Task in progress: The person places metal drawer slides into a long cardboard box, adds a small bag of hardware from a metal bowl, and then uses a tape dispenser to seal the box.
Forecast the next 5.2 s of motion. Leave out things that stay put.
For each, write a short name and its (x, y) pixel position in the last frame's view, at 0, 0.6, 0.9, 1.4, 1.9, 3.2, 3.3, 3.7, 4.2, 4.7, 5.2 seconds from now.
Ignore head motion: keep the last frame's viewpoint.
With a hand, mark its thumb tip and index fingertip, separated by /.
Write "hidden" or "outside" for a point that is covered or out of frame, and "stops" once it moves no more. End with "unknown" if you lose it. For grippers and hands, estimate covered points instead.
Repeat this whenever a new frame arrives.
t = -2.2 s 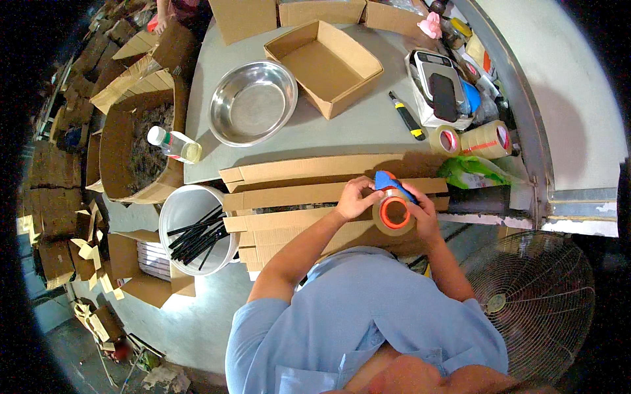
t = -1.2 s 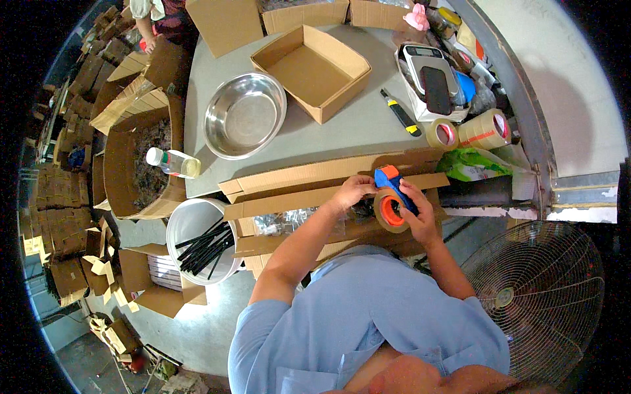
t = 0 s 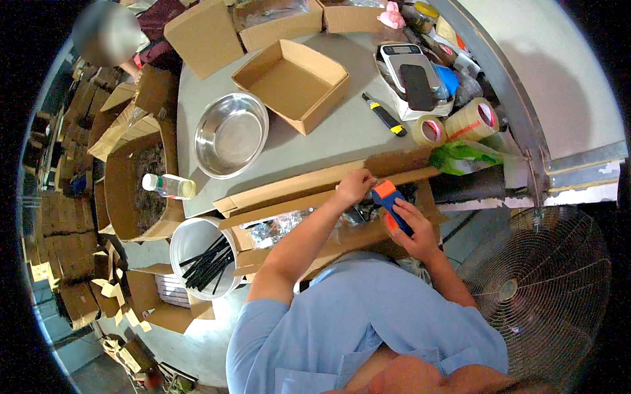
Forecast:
orange and blue tape dispenser: (392, 208) (404, 230) (405, 230) (405, 229) (398, 236) (381, 257) (354, 263) (295, 223) (306, 262) (352, 197) (334, 213)
long narrow cardboard box: (332, 219) (332, 219) (339, 212) (330, 214) (337, 216) (326, 212) (325, 213) (322, 214) (318, 216) (328, 211) (317, 227)
left hand: (376, 181)/(371, 184) (375, 179)/(370, 177) (375, 181)/(374, 169) (359, 247)/(371, 234) (368, 219)/(372, 191) (350, 221)/(348, 193) (312, 235)/(310, 207) (283, 243)/(283, 221) (285, 243)/(284, 222) (303, 232)/(296, 196) (299, 246)/(280, 223)
right hand: (397, 230)/(397, 208) (407, 250)/(409, 229) (406, 250)/(409, 230) (408, 245)/(411, 226) (398, 254)/(402, 236) (383, 253)/(382, 238) (353, 253)/(352, 240) (276, 210)/(283, 202) (293, 260)/(298, 248) (331, 225)/(330, 204) (300, 227)/(289, 212)

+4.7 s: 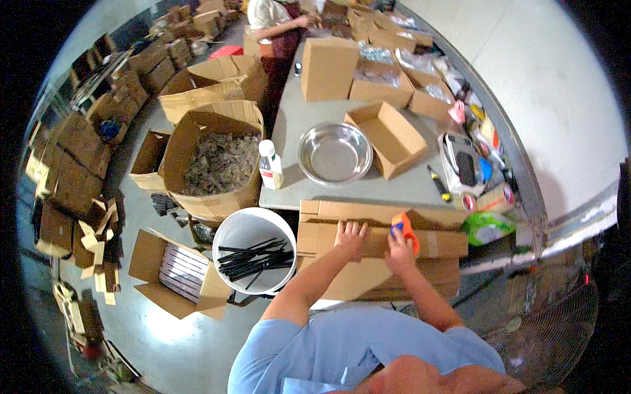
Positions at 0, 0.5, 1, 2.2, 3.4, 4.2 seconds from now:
orange and blue tape dispenser: (404, 234) (393, 241) (400, 252) (398, 241) (330, 254) (341, 251)
long narrow cardboard box: (383, 242) (374, 253) (362, 264) (364, 255) (368, 258) (368, 258)
left hand: (355, 257)/(360, 224) (348, 267)/(343, 241) (320, 252)/(296, 263) (314, 254)/(304, 256) (304, 252)/(307, 250) (318, 252)/(317, 250)
right hand: (385, 252)/(389, 235) (364, 245)/(358, 232) (307, 255)/(296, 251) (377, 250)/(368, 234) (351, 261)/(340, 246) (360, 258)/(348, 242)

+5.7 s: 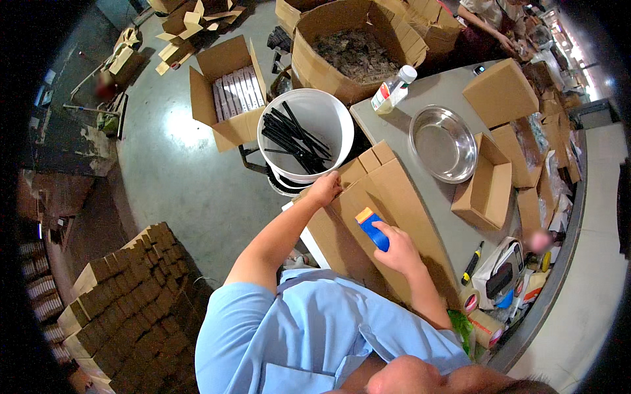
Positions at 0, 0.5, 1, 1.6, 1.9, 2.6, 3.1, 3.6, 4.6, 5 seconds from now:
orange and blue tape dispenser: (373, 229) (379, 233) (419, 287) (393, 279) (393, 279) (393, 279) (395, 282) (394, 283) (409, 308) (413, 315)
long narrow cardboard box: (381, 241) (381, 249) (397, 265) (385, 274) (400, 283) (397, 285) (392, 283) (384, 270) (387, 274) (371, 267)
left hand: (340, 191)/(339, 185) (352, 199)/(344, 186) (369, 259)/(398, 239) (382, 242)/(395, 239) (407, 299)/(424, 297) (398, 292)/(405, 285) (404, 294)/(403, 287) (406, 292)/(399, 286) (388, 309)/(392, 296) (393, 306)/(414, 297)
right hand: (381, 249)/(379, 224) (382, 253)/(379, 229) (414, 304)/(416, 281) (392, 298)/(408, 310) (388, 293)/(403, 302) (400, 297)/(395, 296) (397, 290)/(404, 279) (399, 294)/(395, 288) (428, 305)/(430, 313) (399, 313)/(404, 316)

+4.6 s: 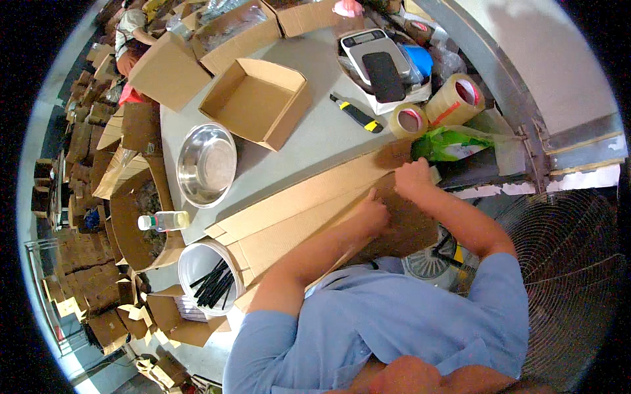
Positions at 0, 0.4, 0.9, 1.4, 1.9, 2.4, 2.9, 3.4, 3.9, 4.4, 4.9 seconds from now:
orange and blue tape dispenser: (391, 210) (408, 198) (400, 204) stops
long narrow cardboard box: (333, 241) (322, 256) (305, 261) (286, 297) (261, 361) outside outside outside hidden hidden hidden
left hand: (387, 231)/(375, 222) (383, 228)/(380, 200) (251, 295)/(243, 298) (241, 329)/(247, 317) outside/(263, 391) outside outside outside (242, 315)/(245, 309) (236, 281)/(234, 277) (238, 280)/(237, 279)
right hand: (391, 187)/(406, 182) (401, 212)/(408, 206) (357, 196)/(378, 177) (350, 211)/(350, 200) (259, 290)/(260, 280) outside outside (274, 353)/(272, 345) (330, 296)/(338, 293) (342, 297)/(347, 288) (314, 279)/(319, 271)

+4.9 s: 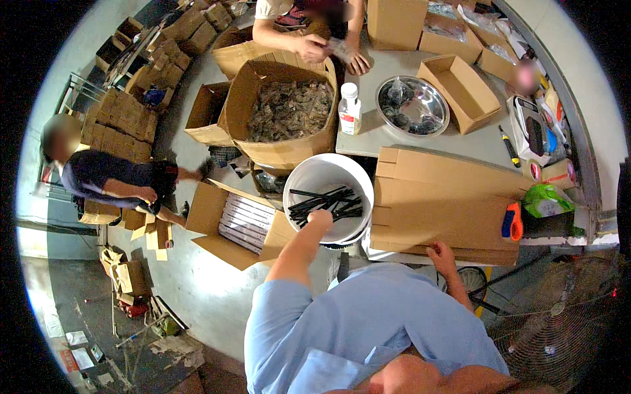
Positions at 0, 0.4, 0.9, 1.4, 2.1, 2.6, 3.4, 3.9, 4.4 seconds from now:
orange and blue tape dispenser: (513, 222) (513, 222) (513, 222) (513, 222) (513, 222) (513, 222) (513, 222) (508, 216) (505, 151)
bundle of black rods: (323, 204) (318, 228) (452, 231) (441, 188) (435, 188) (441, 188) (472, 193) (477, 194) (477, 194)
white metal drawer slides: hidden hidden hidden hidden hidden (232, 232) (489, 187) (477, 176) (501, 139)
left hand: (327, 223)/(324, 222) (306, 256)/(308, 261) (408, 271)/(396, 269) (313, 243)/(302, 239) (263, 242)/(268, 244) (251, 238)/(250, 245) (399, 188)/(401, 171) (394, 194)/(384, 177) (417, 169)/(408, 150)
right hand: (428, 250)/(432, 245) (437, 233)/(437, 226) (420, 250)/(411, 242) (428, 192)/(430, 179) (426, 201)/(440, 182) (420, 200)/(436, 185) (466, 201)/(480, 191) (497, 224)/(507, 214) (500, 167)/(501, 160)

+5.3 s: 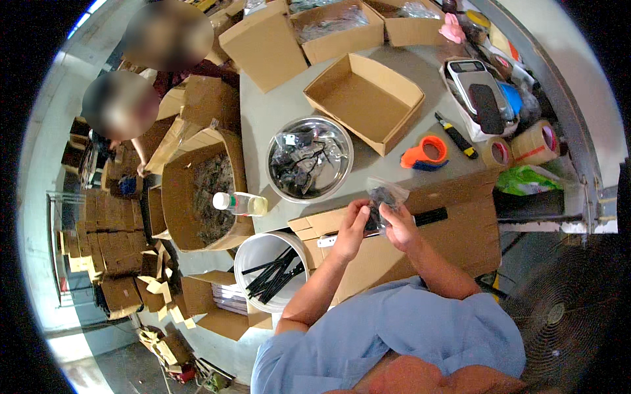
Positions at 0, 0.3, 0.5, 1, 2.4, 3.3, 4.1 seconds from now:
small clear bag of dark hardware: (385, 202) (395, 216) (397, 220) (436, 214) (450, 220) stops
clear hardware bags with white label: (301, 158) (301, 158) (301, 158) (301, 158) (438, 225) (433, 222) (440, 222)
bunch of black wire hooks: (314, 164) (314, 164) (314, 164) (314, 164) (314, 164) (312, 150) (286, 121)
left hand: (367, 208)/(371, 204) (386, 227)/(375, 210) (386, 230)/(380, 208) (355, 192)/(338, 171) (311, 179)/(286, 160) (307, 160)/(299, 150) (280, 145)/(273, 143)
right hand: (382, 207)/(377, 194) (403, 212)/(391, 204) (409, 217)/(398, 202) (437, 214)/(443, 203) (458, 209)/(458, 204) (450, 216)/(458, 207) (334, 201)/(333, 190)

